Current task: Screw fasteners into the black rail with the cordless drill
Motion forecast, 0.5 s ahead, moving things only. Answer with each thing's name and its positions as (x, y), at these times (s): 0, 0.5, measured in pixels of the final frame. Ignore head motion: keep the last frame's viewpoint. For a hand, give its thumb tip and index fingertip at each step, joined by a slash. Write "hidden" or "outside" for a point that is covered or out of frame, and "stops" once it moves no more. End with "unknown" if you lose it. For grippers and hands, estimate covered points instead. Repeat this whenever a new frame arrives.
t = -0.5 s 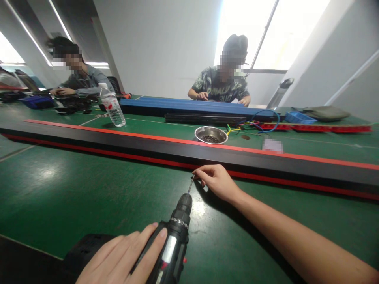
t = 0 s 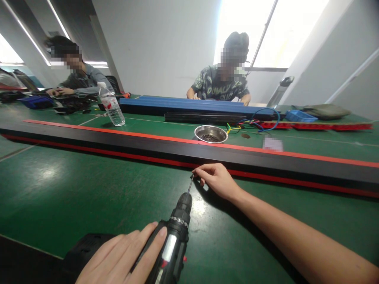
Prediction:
right hand: (195, 171)/(192, 176) (207, 163)/(203, 167)

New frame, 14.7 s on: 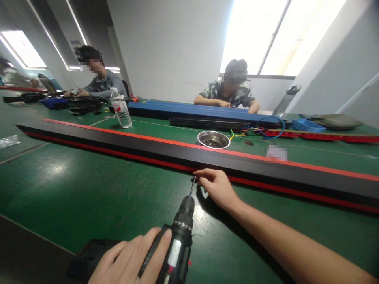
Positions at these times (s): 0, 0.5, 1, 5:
right hand: (201, 180)/(191, 175) (200, 178)/(191, 176) (204, 173)/(198, 171) (196, 172)/(194, 180)

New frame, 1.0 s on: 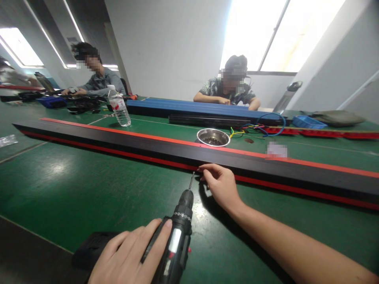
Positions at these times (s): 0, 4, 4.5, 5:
right hand: (204, 171)/(198, 170) (196, 170)/(194, 179) (196, 169)/(193, 175) (200, 167)/(196, 172)

